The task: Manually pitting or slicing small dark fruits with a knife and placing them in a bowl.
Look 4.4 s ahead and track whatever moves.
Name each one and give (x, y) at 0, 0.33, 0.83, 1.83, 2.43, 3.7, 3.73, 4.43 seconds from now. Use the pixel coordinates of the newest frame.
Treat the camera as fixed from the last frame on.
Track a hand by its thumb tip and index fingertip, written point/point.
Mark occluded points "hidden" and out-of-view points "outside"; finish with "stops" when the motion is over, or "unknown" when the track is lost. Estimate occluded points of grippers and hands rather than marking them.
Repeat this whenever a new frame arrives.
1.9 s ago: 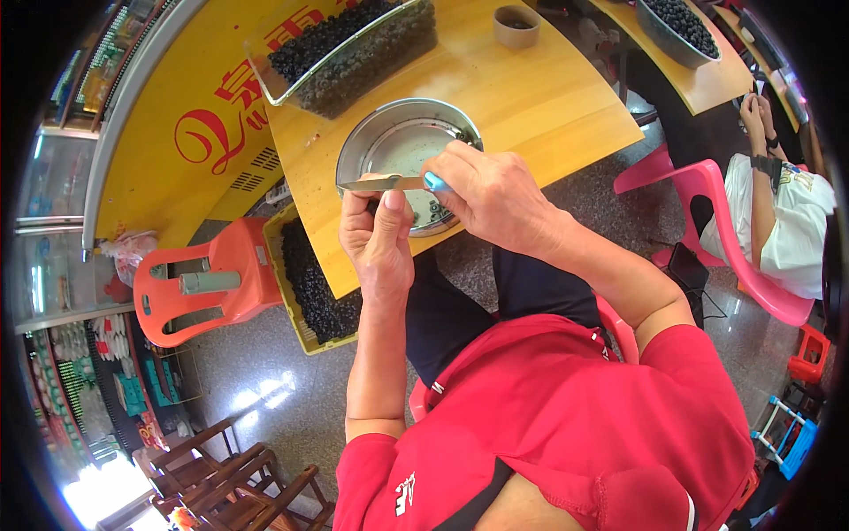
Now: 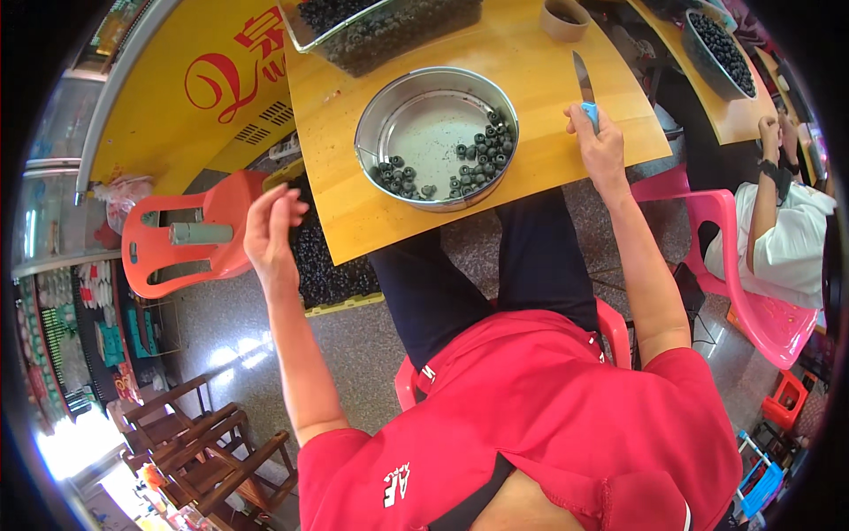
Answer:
knife with blue handle: (588, 100) (585, 101) (582, 103) (504, 106) (497, 107) (468, 158) (468, 158) (511, 117)
small dark fruit: hidden hidden (449, 140) (467, 150) (455, 152) (446, 151) (447, 151) (362, 142)
left hand: (280, 212)/(283, 201) (385, 158)/(387, 147) (444, 154)/(443, 138) (460, 161)/(459, 145) (451, 164)/(453, 148) (438, 163)/(441, 147) (439, 164)/(441, 146) (328, 124)/(362, 120)
right hand: (572, 109)/(567, 115) (570, 111)/(566, 117) (567, 112)/(561, 116) (484, 137)/(476, 141) (477, 142)/(472, 146) (482, 167)/(476, 144) (482, 167)/(476, 145) (517, 129)/(516, 115)

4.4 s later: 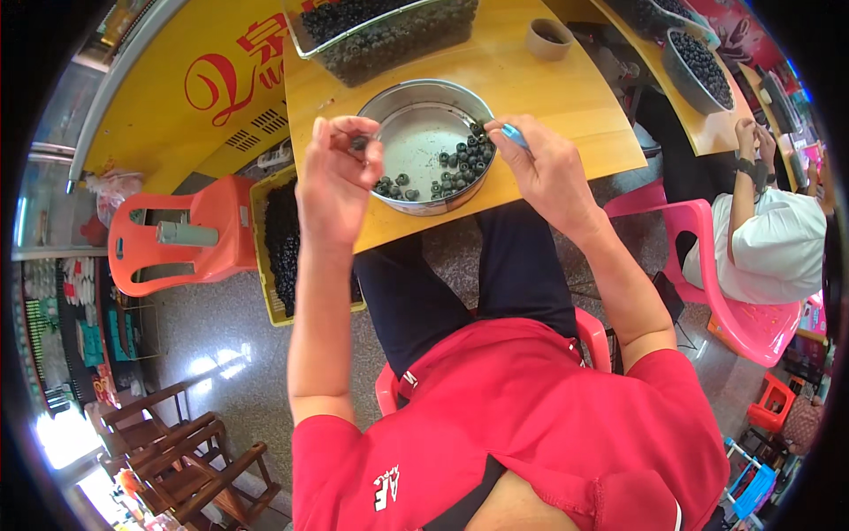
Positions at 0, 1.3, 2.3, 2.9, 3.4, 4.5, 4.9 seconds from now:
knife with blue handle: (496, 126) (473, 114) (454, 151) (445, 148) (454, 120) (425, 155) (436, 149)
small dark fruit: (359, 142) (404, 165) hidden hidden hidden hidden hidden
small dark fruit: hidden (442, 149) (433, 145) (421, 158) (419, 156) (409, 147) (415, 154)
left hand: (329, 123)/(361, 122) (446, 160)/(436, 150) (430, 155)/(428, 147) (418, 165)/(424, 156) (414, 169)/(417, 148) (401, 157)/(412, 147) (406, 164)/(414, 148)
right hand: (502, 137)/(501, 125) (454, 138)/(450, 143) (465, 160)/(468, 147) (465, 158)/(467, 147) (438, 154)/(435, 165) (445, 165)/(437, 142) (454, 160)/(445, 138)

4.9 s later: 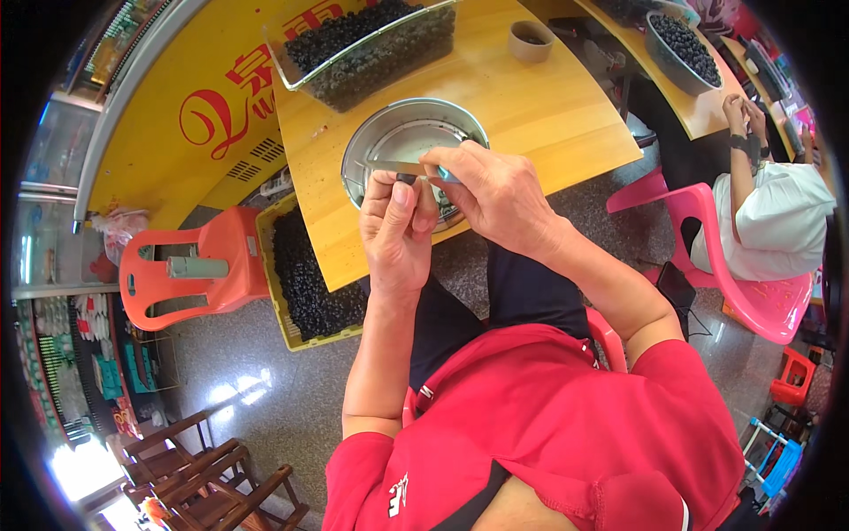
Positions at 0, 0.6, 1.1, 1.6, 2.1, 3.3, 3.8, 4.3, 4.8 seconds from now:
knife with blue handle: (427, 170) (421, 174) (460, 141) (500, 135) (479, 138) (458, 120) (439, 175) (441, 176) (436, 147)
left hand: (399, 189)/(405, 171) (407, 190)/(408, 175) (403, 181)/(413, 175) (402, 174)/(388, 173) (416, 186)/(404, 176) (428, 182)/(426, 169) (415, 178)/(417, 170) (414, 181)/(416, 175) (408, 192)/(408, 175)
right hand: (446, 178)/(434, 158) (436, 184)/(434, 169) (452, 161)/(454, 186) (490, 150)/(486, 172) (470, 157)/(468, 174) (439, 157)/(436, 161) (451, 187)/(450, 170) (457, 186)/(456, 170) (437, 172)/(445, 165)

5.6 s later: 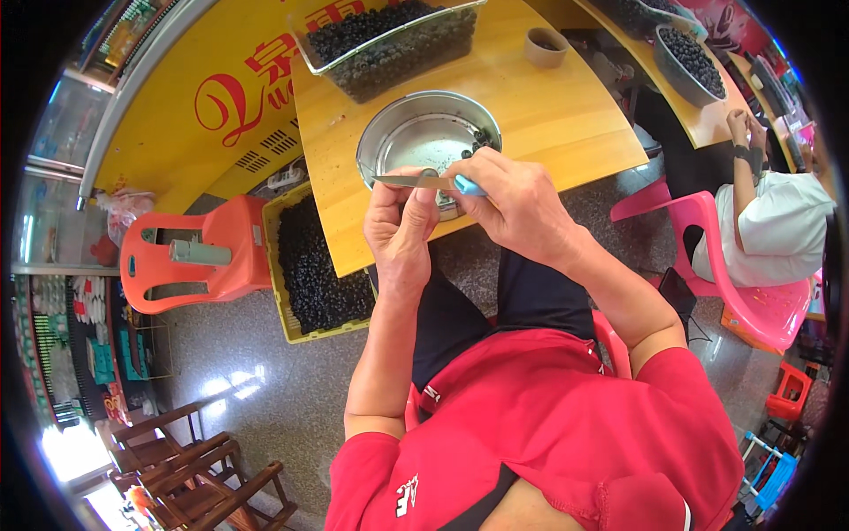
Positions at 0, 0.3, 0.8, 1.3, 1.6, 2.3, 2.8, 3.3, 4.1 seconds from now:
knife with blue handle: (444, 183) (443, 185) (500, 117) (526, 112) (535, 115) (523, 110) stops
small dark fruit: (428, 178) (424, 182) (338, 231) (304, 262) hidden hidden hidden hidden hidden
left hand: (424, 186)/(419, 170) (420, 191)/(420, 174) (327, 244)/(342, 226) (299, 260)/(304, 259) (279, 250)/(292, 231) outside outside outside outside
right hand: (461, 190)/(459, 174) (466, 191)/(461, 174) (496, 130)/(506, 127) (529, 118)/(540, 121) (534, 121)/(545, 123) (525, 117)/(537, 120) stops

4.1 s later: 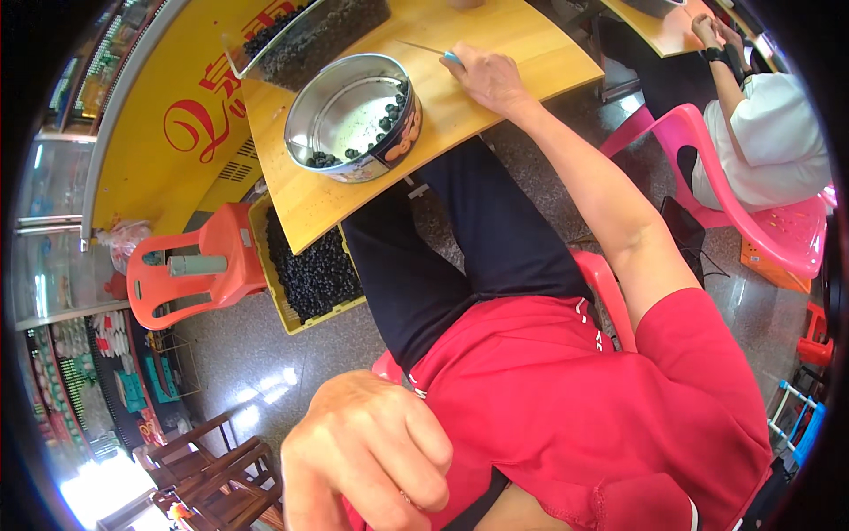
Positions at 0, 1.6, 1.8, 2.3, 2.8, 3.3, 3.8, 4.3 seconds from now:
knife with blue handle: (442, 53) (442, 62) (441, 63) (411, 47) (353, 68) (371, 48) (363, 62) (364, 120)
small dark fruit: hidden hidden hidden (346, 119) (337, 108) (347, 96) (353, 106) (340, 122)
left hand: outside (349, 155)/(354, 149) (347, 155)/(348, 147) (346, 131)/(339, 121) (348, 117)/(340, 102) (343, 109)/(339, 104) (350, 116)/(355, 108) (335, 129)/(342, 124)
right hand: (444, 60)/(461, 58) (446, 67)/(461, 67) (445, 67)/(459, 67) (403, 66)/(411, 71) (339, 94)/(347, 108) (356, 78)/(353, 91) (352, 91)/(357, 95) (379, 123)/(360, 107)

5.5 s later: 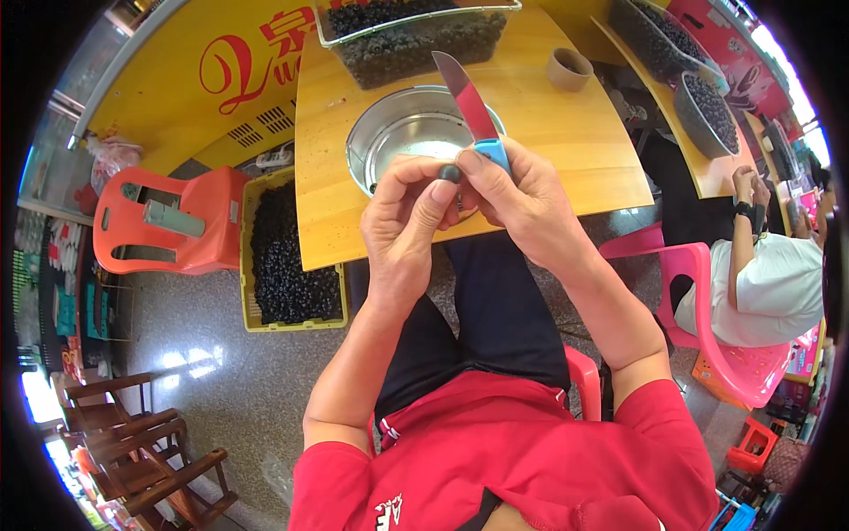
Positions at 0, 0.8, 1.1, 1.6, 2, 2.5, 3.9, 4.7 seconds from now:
knife with blue handle: (482, 130) (548, 139) (541, 145) (540, 143) (503, 129) (500, 134) (508, 167) (546, 154)
small dark fruit: hidden (382, 188) (400, 171) (430, 144) (462, 159) (466, 174) (473, 192) (400, 132)
left hand: (445, 185)/(446, 168) (321, 189)/(320, 178) (375, 178)/(379, 176) (418, 164)/(428, 148) (455, 171)/(448, 139) (458, 186)/(457, 164) (465, 206)/(469, 185) (386, 110)/(402, 125)
right hand: (471, 157)/(462, 173) (534, 157)/(526, 165) (530, 163)/(521, 170) (525, 161)/(515, 169) (476, 163)/(467, 160) (478, 162)/(475, 170) (509, 187)/(511, 178) (533, 173)/(521, 189)

